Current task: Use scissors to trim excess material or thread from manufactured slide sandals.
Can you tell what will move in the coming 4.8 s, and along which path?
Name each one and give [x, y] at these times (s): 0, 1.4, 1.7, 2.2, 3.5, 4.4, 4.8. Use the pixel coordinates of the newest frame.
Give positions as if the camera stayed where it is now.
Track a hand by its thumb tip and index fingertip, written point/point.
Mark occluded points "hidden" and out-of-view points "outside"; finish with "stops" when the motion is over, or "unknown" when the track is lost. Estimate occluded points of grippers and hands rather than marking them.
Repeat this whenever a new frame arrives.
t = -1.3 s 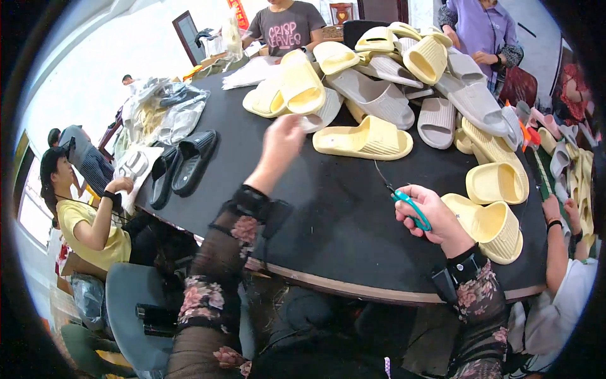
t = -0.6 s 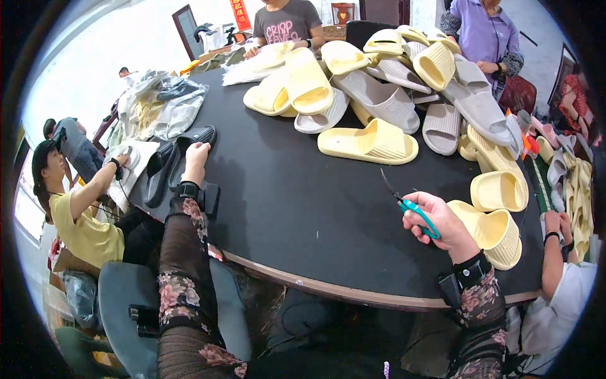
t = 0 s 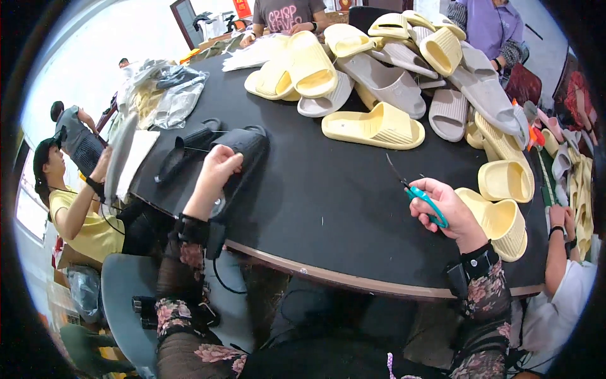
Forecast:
pair of black slide sandals: [213, 161] [286, 188] [291, 187] [385, 140] [381, 131] [393, 136] [396, 139]
left hand: [241, 155]/[237, 157] [252, 171]/[256, 172] [272, 173]/[275, 171] [337, 141]/[322, 121] [332, 160]/[317, 126] [346, 182]/[340, 137] [349, 192]/[345, 144]
right hand: [414, 202]/[410, 191] [411, 206]/[408, 193] [409, 204]/[406, 192] [406, 200]/[407, 174] [399, 212]/[408, 189] [412, 199]/[423, 175] [413, 199]/[424, 171]

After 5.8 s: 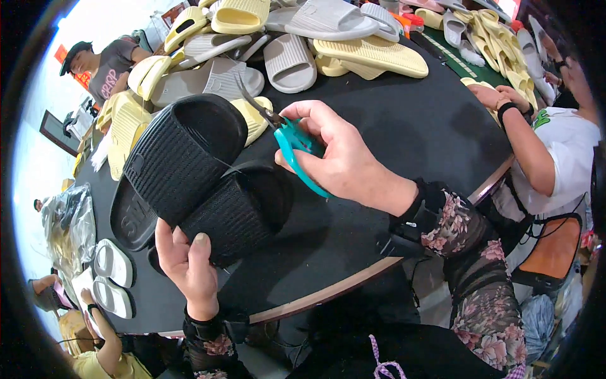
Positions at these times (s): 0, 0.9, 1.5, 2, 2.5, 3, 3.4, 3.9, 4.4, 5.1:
teal-handled scissors: [285, 134] [281, 134] [279, 147] [278, 161] [280, 158] [282, 157] [282, 156] [278, 156] [273, 158] [272, 164]
pair of black slide sandals: [199, 189] [191, 192] [169, 198] [169, 208] [173, 206] [177, 206] [178, 206] [174, 205] [161, 202] [157, 202]
left hand: [198, 237]/[165, 199] [212, 244]/[175, 212] [170, 229]/[142, 208] [184, 230]/[147, 215] [197, 232]/[153, 212] [201, 234]/[156, 212] [201, 230]/[159, 206] [180, 229]/[144, 211] [149, 240]/[121, 209] [140, 245]/[117, 211]
right hand: [280, 152]/[284, 119] [298, 149]/[292, 113] [294, 164]/[288, 131] [293, 176]/[287, 141] [295, 173]/[290, 139] [298, 170]/[293, 140] [299, 171]/[290, 143] [296, 169]/[288, 140] [275, 180]/[273, 148] [277, 184]/[265, 153]

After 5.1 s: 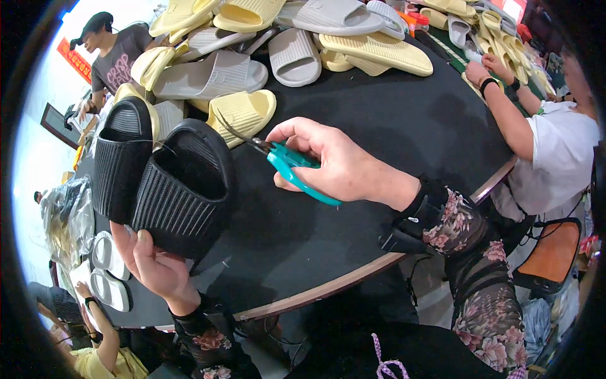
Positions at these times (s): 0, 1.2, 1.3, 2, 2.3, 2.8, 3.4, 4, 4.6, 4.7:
teal-handled scissors: [276, 154] [320, 164] [314, 162] [318, 144] [323, 136] [321, 137] [298, 158] [288, 169] [273, 170] [279, 177]
pair of black slide sandals: [159, 191] [177, 174] [174, 181] [195, 184] [216, 188] [243, 207] [243, 199] stops
left hand: [140, 235]/[118, 200] [171, 217]/[141, 190] [172, 221]/[139, 194] [198, 218]/[154, 186] [211, 216]/[176, 179] [207, 210]/[207, 186] [177, 213]/[171, 191] [181, 207]/[178, 188] [201, 203]/[195, 191] [209, 202]/[204, 187]
right hand: [281, 175]/[270, 144] [305, 176]/[299, 143] [301, 176]/[299, 140] [308, 159]/[312, 129] [312, 149]/[320, 120] [309, 151]/[314, 120] [291, 176]/[286, 139] [283, 178]/[273, 153] [276, 180]/[266, 159] [279, 189]/[268, 163]

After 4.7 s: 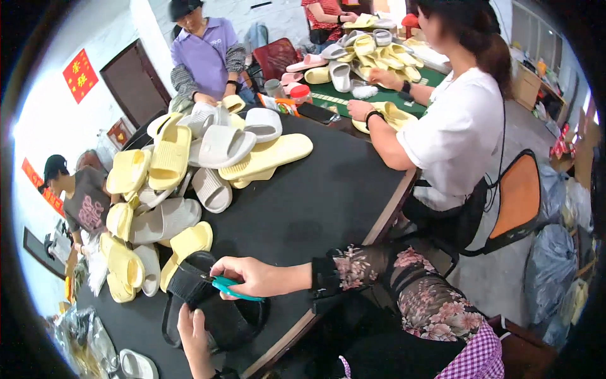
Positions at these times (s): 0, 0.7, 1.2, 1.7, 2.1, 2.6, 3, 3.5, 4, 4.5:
teal-handled scissors: [221, 284] [327, 228] [260, 274] [249, 301] [244, 297] [215, 229] [228, 231] [228, 255] [229, 253] [227, 250]
pair of black slide sandals: [213, 301] [290, 196] [354, 135] stops
pair of off-white slide sandals: [138, 366] [138, 366] [138, 366] [144, 372] [141, 358] [200, 288] [232, 296] [236, 301] stops
left hand: [193, 309]/[187, 301] [244, 238]/[236, 226] [142, 347]/[134, 346] [141, 372]/[137, 370] [132, 356]/[133, 352] [187, 305]/[188, 294] [221, 314]/[221, 308] [205, 319]/[208, 315] [192, 320]/[200, 321] [214, 315]/[194, 288]
right hand: [223, 291]/[212, 278] [320, 246]/[307, 208] [263, 287]/[245, 261] [258, 306]/[240, 294] [254, 303]/[236, 289] [213, 240]/[209, 224] [227, 237]/[224, 224] [233, 262]/[226, 250] [234, 260]/[227, 248] [231, 258]/[226, 245]

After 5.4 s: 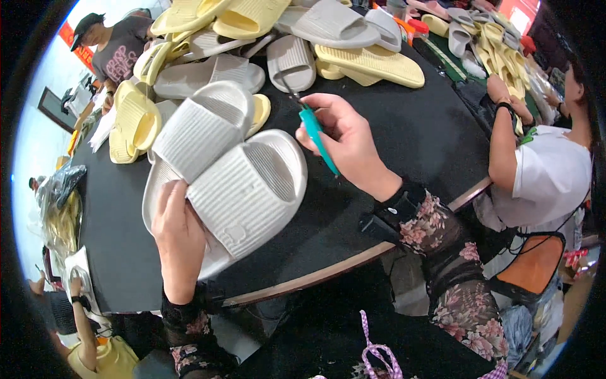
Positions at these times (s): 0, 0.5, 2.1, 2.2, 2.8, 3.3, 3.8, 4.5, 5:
teal-handled scissors: [309, 118] [288, 165] [285, 171] [286, 171] [288, 158] [286, 153] [284, 138] [295, 132] [297, 145]
pair of off-white slide sandals: [220, 175] [185, 163] [207, 175] [208, 175] [223, 176] [222, 176] [236, 185] [230, 179] [215, 173]
left hand: [183, 200]/[183, 180] [158, 191]/[153, 175] [188, 191]/[188, 177] [191, 191]/[192, 178] [204, 197]/[205, 181] [204, 199]/[207, 184] [217, 203]/[220, 187] [200, 193]/[203, 180] [186, 187]/[188, 174]
right hand: [301, 132]/[301, 101] [286, 181]/[279, 148] [287, 186]/[281, 161] [288, 185]/[282, 162] [292, 172]/[291, 144] [291, 166]/[290, 140] [288, 149]/[285, 126] [295, 142]/[292, 121] [310, 156]/[303, 129]

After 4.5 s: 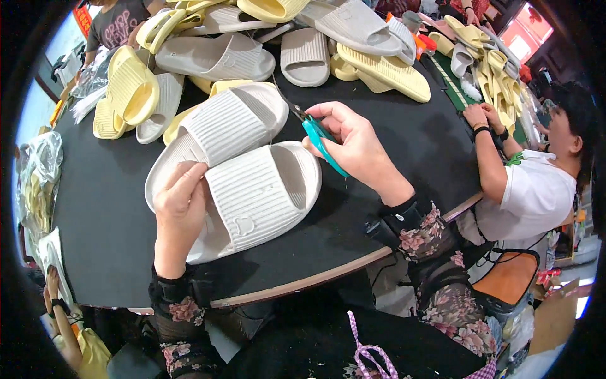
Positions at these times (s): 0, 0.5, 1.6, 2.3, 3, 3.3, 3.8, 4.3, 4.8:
teal-handled scissors: [312, 128] [310, 142] [316, 145] [317, 146] [316, 149] [319, 138] [311, 139] [311, 131] [304, 136]
pair of off-white slide sandals: [235, 169] [217, 160] [220, 160] [220, 159] [216, 164] [217, 162] [221, 163] [224, 164] [252, 140]
left hand: [198, 180]/[205, 166] [183, 172]/[187, 158] [194, 169]/[195, 159] [190, 167]/[193, 159] [177, 159]/[184, 151] [166, 153]/[174, 143] [162, 163]/[168, 158] [173, 163]/[184, 173] [138, 34]/[157, 42]
right hand: [310, 139]/[309, 116] [321, 155]/[319, 126] [329, 150]/[322, 133] [332, 156]/[325, 130] [325, 160]/[320, 136] [324, 150]/[319, 124] [317, 148]/[317, 125] [313, 142]/[316, 118] [297, 136]/[300, 119]

